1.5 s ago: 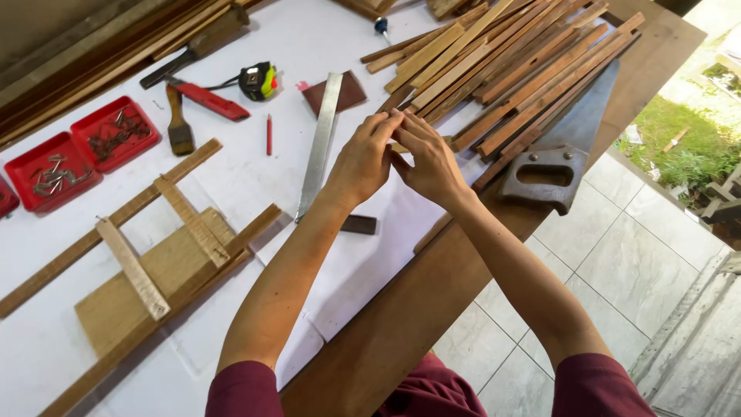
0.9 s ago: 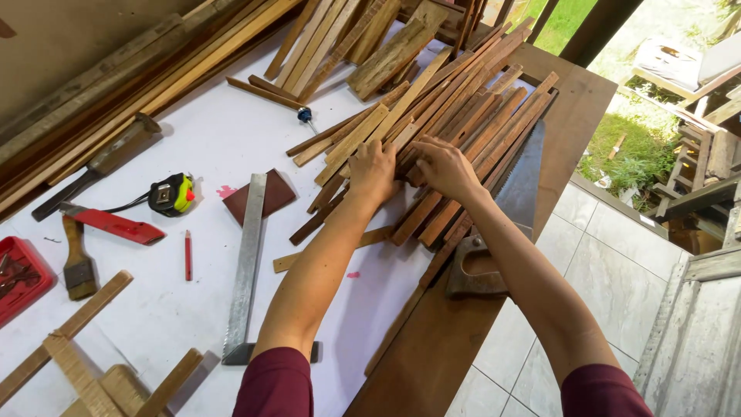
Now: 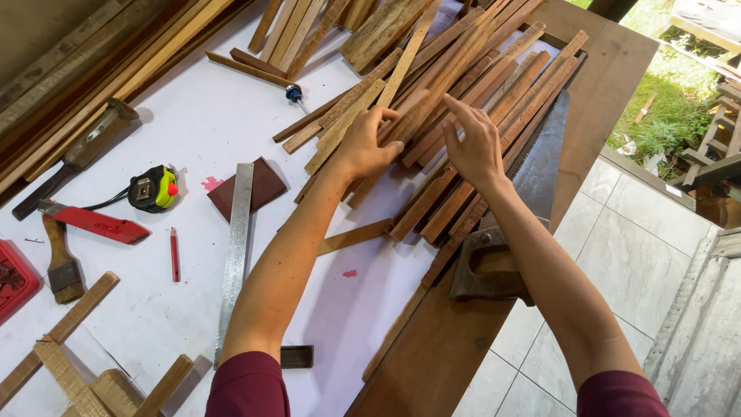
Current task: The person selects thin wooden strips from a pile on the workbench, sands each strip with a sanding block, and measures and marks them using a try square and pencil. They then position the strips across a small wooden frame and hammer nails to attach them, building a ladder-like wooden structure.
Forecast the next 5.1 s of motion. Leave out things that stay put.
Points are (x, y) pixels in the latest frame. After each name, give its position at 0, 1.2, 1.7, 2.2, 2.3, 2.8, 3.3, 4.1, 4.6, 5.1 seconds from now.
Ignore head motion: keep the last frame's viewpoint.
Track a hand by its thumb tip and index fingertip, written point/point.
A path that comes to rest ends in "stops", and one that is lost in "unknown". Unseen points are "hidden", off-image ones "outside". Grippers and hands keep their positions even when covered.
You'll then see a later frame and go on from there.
flat wooden strip: hidden hidden hidden hidden hidden hidden hidden (432, 64) (442, 75) (402, 126)
long reddish wooden strip: hidden (437, 146) (438, 146) (440, 144) (444, 144) (455, 155) (463, 167) stops
long pale wooden strip: hidden (423, 120) (424, 117) (425, 114) (429, 112) (429, 102) (429, 102) hidden hidden hidden
long dark brown wooden strip: hidden hidden hidden hidden hidden (454, 77) (450, 80) (464, 90) stops
left hand: (400, 147)/(394, 120) (428, 126)/(416, 113) (375, 114)/(376, 111) (378, 103)/(376, 110) (386, 103)/(382, 101) (362, 111)/(366, 90) (366, 104)/(368, 84) (350, 115)/(353, 111) (359, 125)/(352, 116) (314, 170)/(323, 157)
right hand: (444, 121)/(445, 96) (431, 115)/(425, 99) (428, 125)/(429, 109) (429, 126)/(431, 110) (429, 129)/(438, 108) (457, 117)/(469, 105) (432, 121)/(433, 102) (418, 127)/(417, 90) (395, 116)/(386, 88) (348, 149)/(346, 145)

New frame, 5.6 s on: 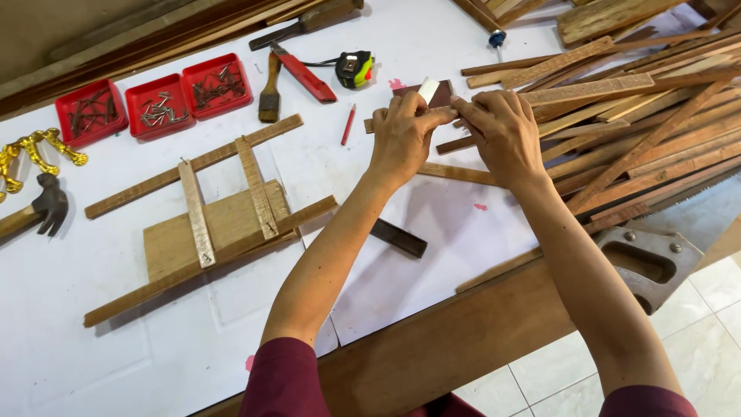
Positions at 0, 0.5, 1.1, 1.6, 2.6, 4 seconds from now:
flat wooden strip: (509, 102) (434, 148) (430, 166) (517, 135) (516, 115) (392, 140)
folded maroon sandpaper: (423, 97) (423, 97) (423, 97) (423, 97) (424, 86) (315, 135)
left hand: (434, 125)/(453, 115) (358, 172)/(368, 160) (352, 180)/(359, 170) (422, 116)/(426, 109) (409, 91)/(409, 75) (343, 159)/(332, 127)
right hand: (462, 121)/(455, 98) (392, 170)/(370, 149) (378, 180)/(363, 160) (455, 132)/(448, 109) (465, 99)/(460, 79) (345, 147)/(342, 130)

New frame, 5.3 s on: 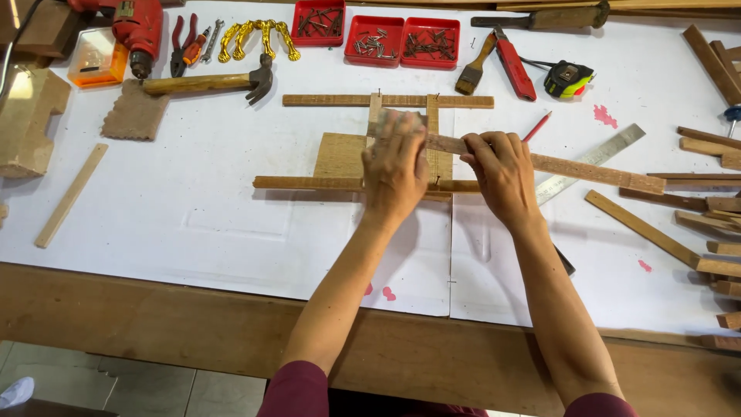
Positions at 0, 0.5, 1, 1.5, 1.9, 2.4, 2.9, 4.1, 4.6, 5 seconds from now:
flat wooden strip: (518, 160) (483, 151) (463, 144) (425, 139) (409, 131) (369, 124) (345, 123) (301, 107) (288, 122) (299, 108)
folded maroon sandpaper: (401, 131) (406, 135) (345, 125) (345, 126) (305, 120) (293, 123) (245, 123) (239, 131) (269, 118) (260, 114)
left hand: (420, 149)/(421, 129) (424, 162)/(427, 141) (365, 147)/(365, 123) (362, 151)/(363, 132) (322, 147)/(316, 120) (314, 147)/(309, 120) (269, 146)/(260, 119) (240, 144)/(218, 123) (241, 152)/(233, 132) (246, 148)/(238, 133)
right hand: (463, 155)/(467, 137) (435, 147)/(437, 127) (406, 143)/(408, 124) (379, 140)/(379, 121) (358, 134)/(358, 117) (323, 132)/(319, 113) (301, 132)/(298, 115) (251, 183)/(228, 121) (266, 151)/(245, 121) (257, 174)/(239, 120)

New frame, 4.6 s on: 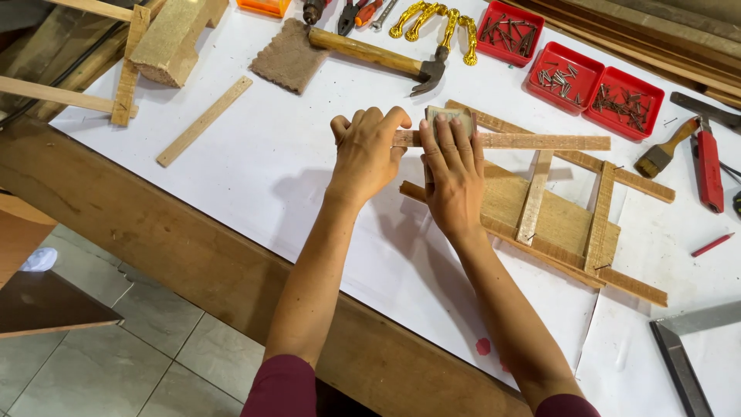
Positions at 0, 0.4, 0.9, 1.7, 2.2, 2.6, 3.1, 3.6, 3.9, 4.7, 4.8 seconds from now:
flat wooden strip: (469, 140) (491, 133) (470, 139) (507, 147) (477, 144) (476, 159) (454, 149) (409, 145) (376, 141) (325, 138) (310, 138)
folded maroon sandpaper: (450, 129) (447, 122) (473, 130) (501, 134) (513, 134) (488, 145) (485, 135) (420, 132) (406, 132) (353, 125) (370, 124)
left hand: (400, 148)/(407, 127) (409, 148)/(411, 130) (409, 146)/(409, 131) (429, 153)/(429, 140) (440, 156)/(442, 141) (449, 173)/(454, 152) (425, 163)/(426, 145) (390, 156)/(393, 140) (362, 152)/(363, 136) (317, 155)/(310, 136) (304, 151)/(299, 134)
right hand: (424, 157)/(425, 122) (407, 178)/(421, 119) (460, 146)/(448, 122) (485, 149)/(475, 132) (496, 155)/(487, 134) (466, 167)/(462, 146) (467, 157)/(462, 135) (406, 167)/(398, 132) (390, 161)/(383, 127) (346, 149)/(332, 125) (361, 146)/(349, 121)

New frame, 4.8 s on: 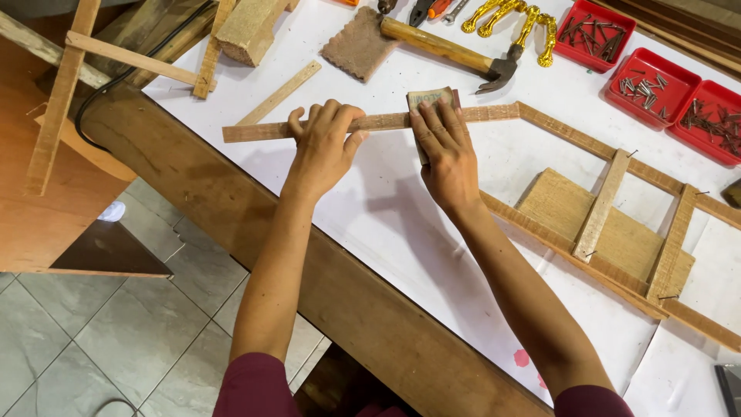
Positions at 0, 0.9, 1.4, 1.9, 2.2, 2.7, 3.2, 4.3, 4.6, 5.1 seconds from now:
flat wooden strip: (372, 123) (478, 136) (502, 144) (572, 168) (592, 178) (602, 183) (619, 198) (668, 234) (692, 253) (732, 285)
folded maroon sandpaper: (434, 114) (515, 130) (583, 156) (624, 177) (651, 191) (700, 219) outside outside outside outside
left hand: (364, 135)/(362, 118) (471, 147)/(480, 129) (504, 159)/(510, 142) (575, 189)/(587, 168) (595, 196)/(612, 179) (607, 202)/(619, 185) (631, 221)/(650, 211) (686, 267)/(717, 258) (709, 279)/(736, 269) outside
right hand: (422, 135)/(413, 109) (491, 153)/(493, 125) (558, 173)/(564, 145) (597, 202)/(604, 166) (615, 211)/(631, 179) (661, 241)/(680, 204) (694, 270)/(728, 237) outside outside outside

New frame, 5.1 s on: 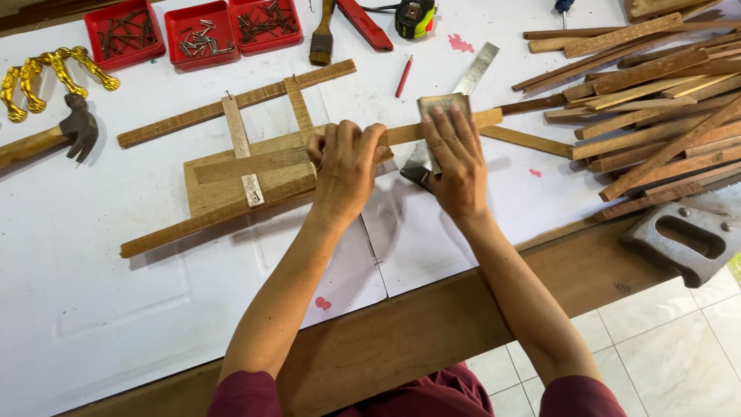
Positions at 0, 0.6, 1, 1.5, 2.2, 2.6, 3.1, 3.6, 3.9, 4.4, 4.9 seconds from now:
flat wooden strip: (348, 144) (409, 137) (430, 131) (469, 130) (458, 122) (450, 114) (449, 106) (449, 104) (448, 99) (436, 108) (426, 112)
folded maroon sandpaper: (446, 119) (483, 116) (539, 117) (548, 129) (514, 123) (498, 114) (471, 104) (452, 94) (448, 90) (437, 104) (394, 101)
left hand: (385, 148)/(383, 131) (432, 143)/(434, 125) (458, 140)/(460, 122) (501, 143)/(504, 125) (506, 131)/(492, 105) (483, 122)/(494, 95) (461, 128)/(477, 100) (459, 135)/(461, 103) (457, 125)/(453, 101) (454, 131)/(453, 98) (406, 133)/(406, 100)
right hand: (441, 145)/(426, 116) (480, 142)/(467, 111) (525, 137)/(518, 110) (536, 143)/(529, 122) (500, 150)/(526, 114) (506, 139)/(550, 83) (491, 124)/(544, 80) (482, 131)/(513, 107) (483, 124)/(495, 95) (465, 125)/(473, 98) (456, 130)/(463, 106)

